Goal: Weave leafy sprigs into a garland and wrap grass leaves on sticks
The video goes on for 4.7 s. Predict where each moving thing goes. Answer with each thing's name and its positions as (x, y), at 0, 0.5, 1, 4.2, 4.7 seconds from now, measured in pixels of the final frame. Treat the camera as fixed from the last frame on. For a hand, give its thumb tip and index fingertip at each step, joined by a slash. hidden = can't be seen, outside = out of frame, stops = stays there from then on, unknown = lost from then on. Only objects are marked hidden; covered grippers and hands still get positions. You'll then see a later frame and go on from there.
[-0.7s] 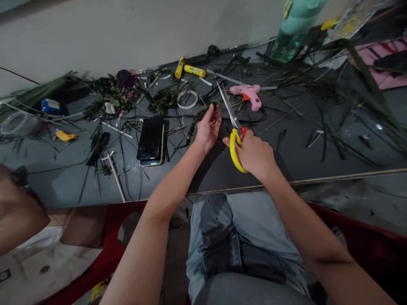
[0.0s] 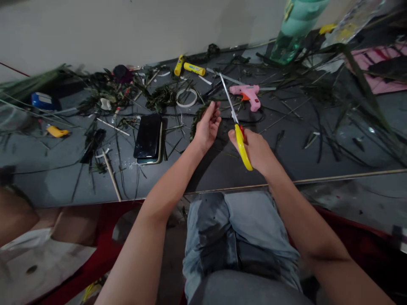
scissors with yellow and red handles: (237, 125) (254, 123) (306, 123) (287, 117) (289, 115)
woven green leaf sprig on a stick: (198, 118) (192, 130) (186, 131) (194, 124) (193, 126)
left hand: (211, 103)/(217, 101) (243, 129)/(243, 124) (193, 101)/(182, 106) (229, 130)/(232, 120) (226, 127)/(226, 122)
right hand: (227, 131)/(236, 143) (243, 127)/(251, 143) (301, 133)/(321, 129) (275, 128)/(274, 116) (235, 115)/(229, 116)

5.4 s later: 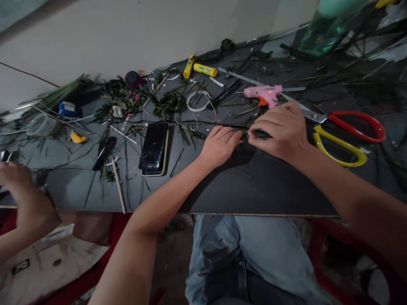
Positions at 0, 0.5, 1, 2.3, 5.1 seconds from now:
scissors with yellow and red handles: (325, 124) (325, 124) (325, 124) (325, 124) (286, 138)
woven green leaf sprig on a stick: (202, 136) (202, 136) (200, 136) (247, 142) (223, 154)
left hand: (241, 140)/(241, 134) (241, 140)/(241, 133) (241, 145)/(239, 136) (218, 112)/(231, 122) (224, 121)/(233, 121)
right hand: (249, 131)/(248, 134) (255, 132)/(252, 130) (243, 141)/(242, 136) unknown

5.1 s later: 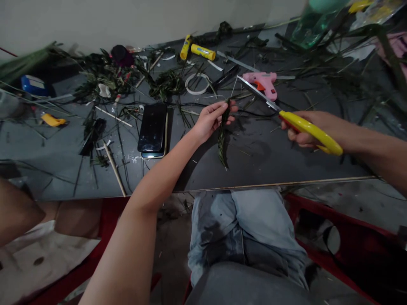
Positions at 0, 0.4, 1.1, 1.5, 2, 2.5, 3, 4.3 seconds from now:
scissors with yellow and red handles: (284, 114) (278, 119) (267, 127) (262, 126) (271, 126) (267, 124) (265, 122) (271, 117)
woven green leaf sprig on a stick: (223, 136) (217, 141) (217, 149) (222, 149) (219, 150) (219, 150) (219, 149) (222, 145)
left hand: (226, 103)/(233, 104) (228, 104)/(234, 107) (237, 115)/(238, 120) (236, 114)/(238, 120) (237, 117)/(240, 121) (237, 117)/(240, 121) (235, 113)/(239, 117) (236, 106)/(238, 112)

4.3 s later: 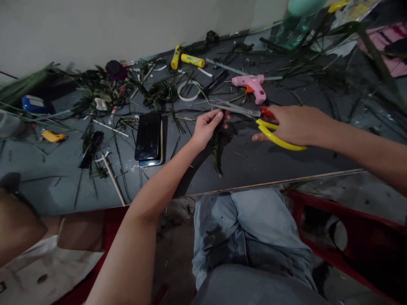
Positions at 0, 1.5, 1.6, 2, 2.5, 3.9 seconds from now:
scissors with yellow and red handles: (261, 117) (278, 105) (292, 94) (297, 102) stops
woven green leaf sprig on a stick: (217, 147) (212, 146) (215, 145) (216, 136) (218, 135) (230, 105)
left hand: (226, 109)/(230, 115) (227, 109)/(229, 113) (224, 109)/(226, 111) (216, 102)/(219, 103) (211, 101)/(214, 102) (241, 123)/(231, 133)
right hand: (252, 135)/(264, 118) (267, 112)/(285, 114) (279, 98)/(300, 103) (297, 108)/(312, 104) (246, 132)/(236, 116) (223, 105)/(229, 108)

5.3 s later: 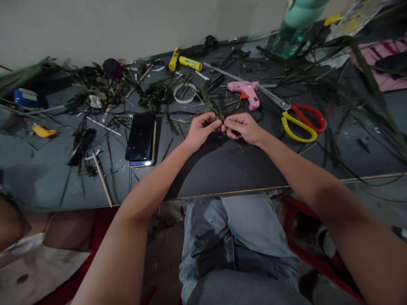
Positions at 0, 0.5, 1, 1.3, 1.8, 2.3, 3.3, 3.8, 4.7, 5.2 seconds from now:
scissors with yellow and red handles: (289, 111) (289, 111) (289, 111) (289, 111) (289, 111) (289, 111) (289, 111) (289, 111) (295, 105) (266, 127)
woven green leaf sprig on a stick: (215, 110) (214, 110) (220, 112) (220, 112) (224, 114) (231, 106) (227, 111) (221, 128) (220, 150) (217, 150)
left hand: (223, 120)/(218, 126) (223, 118)/(217, 124) (221, 118)/(219, 125) (221, 119)/(219, 125) (227, 125)/(221, 129) (223, 121)/(225, 120) (217, 127)/(222, 127) (203, 102)/(212, 102) (223, 120)/(212, 132) (219, 114)/(206, 128)
right hand: (222, 122)/(223, 132) (221, 118)/(226, 126) (215, 127)/(223, 125) (221, 122)/(224, 112) (229, 108)/(226, 114) (227, 110)/(226, 109) (223, 129)/(228, 124) (229, 139)/(217, 136) (289, 116)/(307, 108) (263, 130)/(263, 139)

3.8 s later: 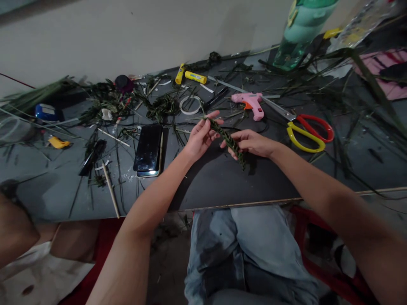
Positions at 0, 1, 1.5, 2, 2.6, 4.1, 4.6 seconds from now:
scissors with yellow and red handles: (294, 120) (301, 115) (275, 140) (260, 144) (241, 148) (286, 117) (286, 117)
woven green leaf sprig on a stick: (228, 139) (227, 161) (224, 161) (223, 166) (223, 167) (225, 146) (219, 147)
left hand: (209, 115)/(218, 114) (230, 132)/(218, 142) (225, 126)/(212, 139) (230, 136)/(216, 145) (228, 133)/(217, 145) (212, 118)/(217, 117) (214, 118)/(217, 117)
right hand: (236, 150)/(224, 147) (296, 126)/(314, 117) (271, 143)/(271, 150) unknown

